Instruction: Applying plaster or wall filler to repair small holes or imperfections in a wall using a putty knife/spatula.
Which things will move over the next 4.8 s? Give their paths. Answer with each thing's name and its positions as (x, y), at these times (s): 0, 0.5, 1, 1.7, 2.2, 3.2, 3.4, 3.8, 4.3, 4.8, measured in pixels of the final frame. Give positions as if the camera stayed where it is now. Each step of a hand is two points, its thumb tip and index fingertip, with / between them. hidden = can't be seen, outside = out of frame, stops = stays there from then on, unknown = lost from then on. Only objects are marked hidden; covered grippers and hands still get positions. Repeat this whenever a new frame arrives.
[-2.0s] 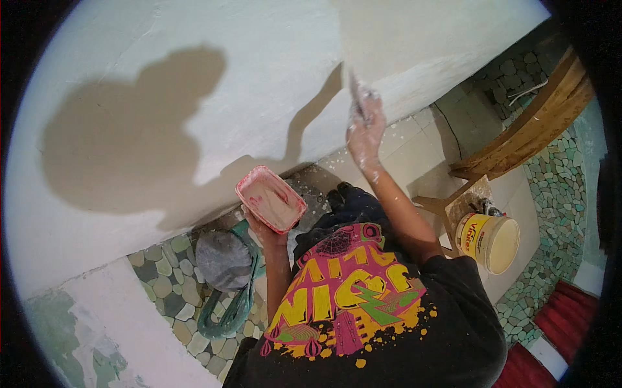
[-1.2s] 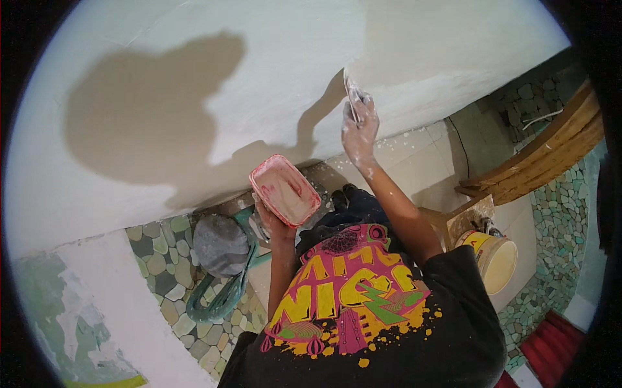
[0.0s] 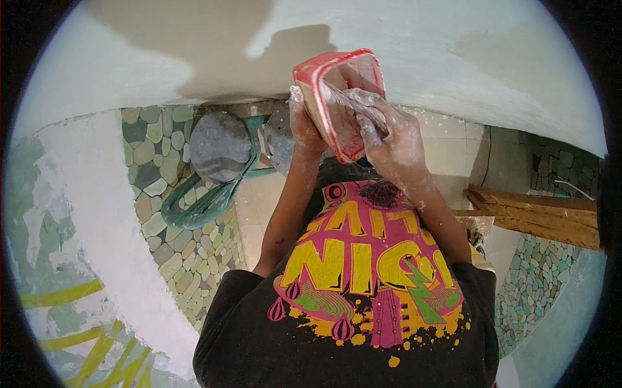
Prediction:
red plastic tub of filler: (338, 97) (341, 102) (335, 101) (339, 90) (351, 96) (325, 108) (325, 111) (325, 104) (327, 104) (316, 109)
plaster-covered red scraper: (355, 107) (375, 99) (414, 106) (351, 101) (396, 108) (471, 28) (477, 2) (449, 11) (487, 61) (498, 31)
left hand: (287, 94)/(323, 74) (290, 90)/(325, 76) (288, 92)/(318, 75) (286, 84)/(324, 60) (303, 80)/(339, 70) (288, 98)/(313, 85) (289, 99)/(314, 88) (290, 92)/(315, 82) (291, 91)/(316, 81) (280, 101)/(306, 88)
right hand: (366, 121)/(354, 96) (373, 110)/(374, 88) (417, 119)/(417, 101) (357, 111)/(351, 96) (414, 108)/(402, 96) (452, 33)/(473, 17) (457, 8)/outside (430, 22)/(453, 3) (476, 77)/(491, 60) (484, 44)/(502, 27)

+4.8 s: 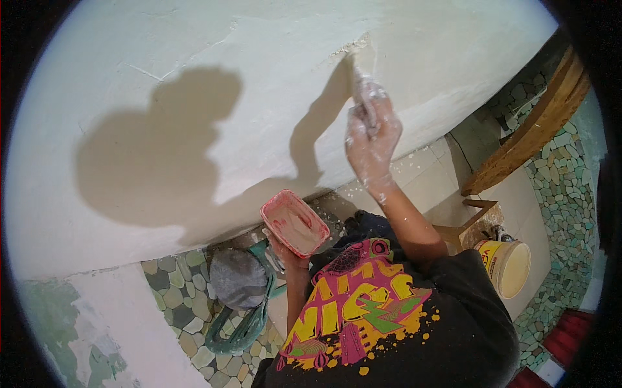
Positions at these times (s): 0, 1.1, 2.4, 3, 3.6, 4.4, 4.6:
red plastic tub of filler: (295, 223) (292, 223) (295, 221) (293, 224) (293, 225) (290, 230) (284, 231)
plaster-covered red scraper: (363, 89) (316, 122) (352, 79) (395, 58) (382, 111) (399, 104) (390, 90)
left hand: (266, 230)/(281, 211) (264, 228)/(279, 209) (267, 225)/(282, 207) (266, 228)/(281, 210) (266, 232)/(281, 213) (264, 238)/(277, 218) (260, 239)/(272, 220)
right hand: (361, 111)/(365, 82) (331, 137)/(316, 104) (352, 101)/(350, 69) (390, 77)/(389, 47) (380, 128)/(379, 100) (395, 115)/(394, 95) (389, 110)/(389, 84)

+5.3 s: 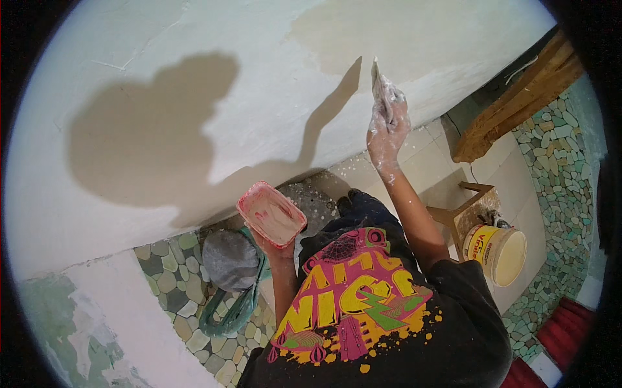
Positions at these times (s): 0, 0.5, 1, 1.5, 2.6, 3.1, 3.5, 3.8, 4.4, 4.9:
plaster-covered red scraper: (380, 89) (336, 95) (370, 83) (331, 120) (362, 94) (331, 118) (340, 107) (345, 131) (306, 130) (376, 101)
right hand: (377, 106)/(379, 85) (336, 115)/(337, 91) (363, 93)/(367, 74) (331, 135)/(325, 108) (355, 108)/(361, 87) (329, 137)/(330, 113) (334, 127)/(327, 106) (346, 146)/(345, 124) (309, 141)/(306, 128) (368, 112)/(371, 98)

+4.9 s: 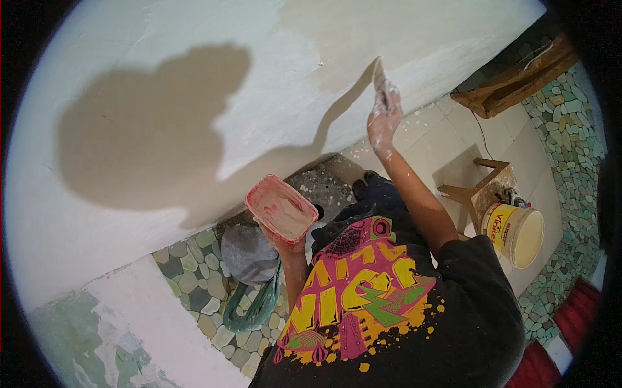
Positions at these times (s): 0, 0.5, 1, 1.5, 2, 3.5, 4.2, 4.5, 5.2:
plaster-covered red scraper: (382, 83) (321, 119) (363, 73) (303, 103) (328, 69) (400, 52) (316, 70) (302, 39) (378, 23)
right hand: (375, 96)/(376, 81) (327, 132)/(326, 114) (358, 93)/(359, 67) (312, 126)/(299, 92) (317, 101)/(302, 73) (393, 72)/(396, 47) (326, 95)/(309, 57) (296, 79)/(274, 48) (372, 53)/(373, 16)

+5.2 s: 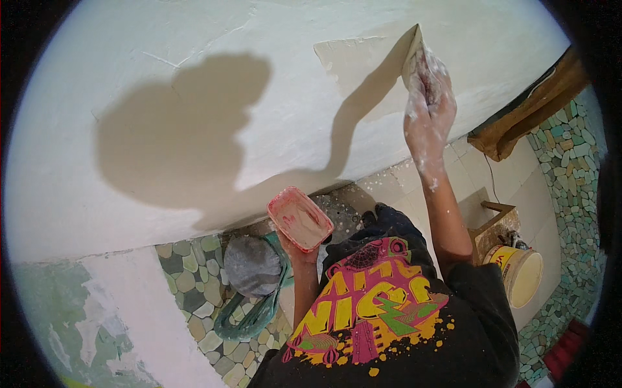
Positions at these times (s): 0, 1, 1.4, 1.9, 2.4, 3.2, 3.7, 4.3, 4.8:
plaster-covered red scraper: (420, 66) (341, 72) (328, 125) (360, 113) (358, 107) (382, 87) (346, 43) (405, 22) (413, 68)
right hand: (411, 92)/(417, 59) (347, 99)/(345, 57) (337, 147)/(325, 117) (356, 133)/(352, 109) (358, 131)/(345, 107) (393, 106)/(381, 83) (347, 74)/(344, 25) (410, 47)/(405, 13) (412, 92)/(405, 65)

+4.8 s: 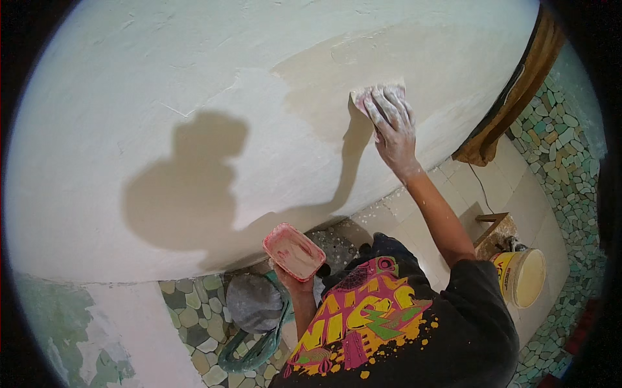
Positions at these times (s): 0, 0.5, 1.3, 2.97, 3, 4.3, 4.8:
plaster-covered red scraper: (376, 101) (399, 54) (356, 52) (281, 101) (280, 100) (270, 103) (319, 157)
left hand: (272, 258)/(283, 241) (271, 264)/(281, 246) (276, 263)/(288, 245) (275, 266)/(286, 246) (275, 267)/(286, 247) (267, 274)/(274, 254) (272, 268)/(280, 250)
right hand: (379, 123)/(368, 100) (395, 71)/(391, 40) (355, 82)/(339, 52) (289, 132)/(255, 105) (287, 129)/(253, 102) (284, 124)/(269, 86) (324, 178)/(302, 159)

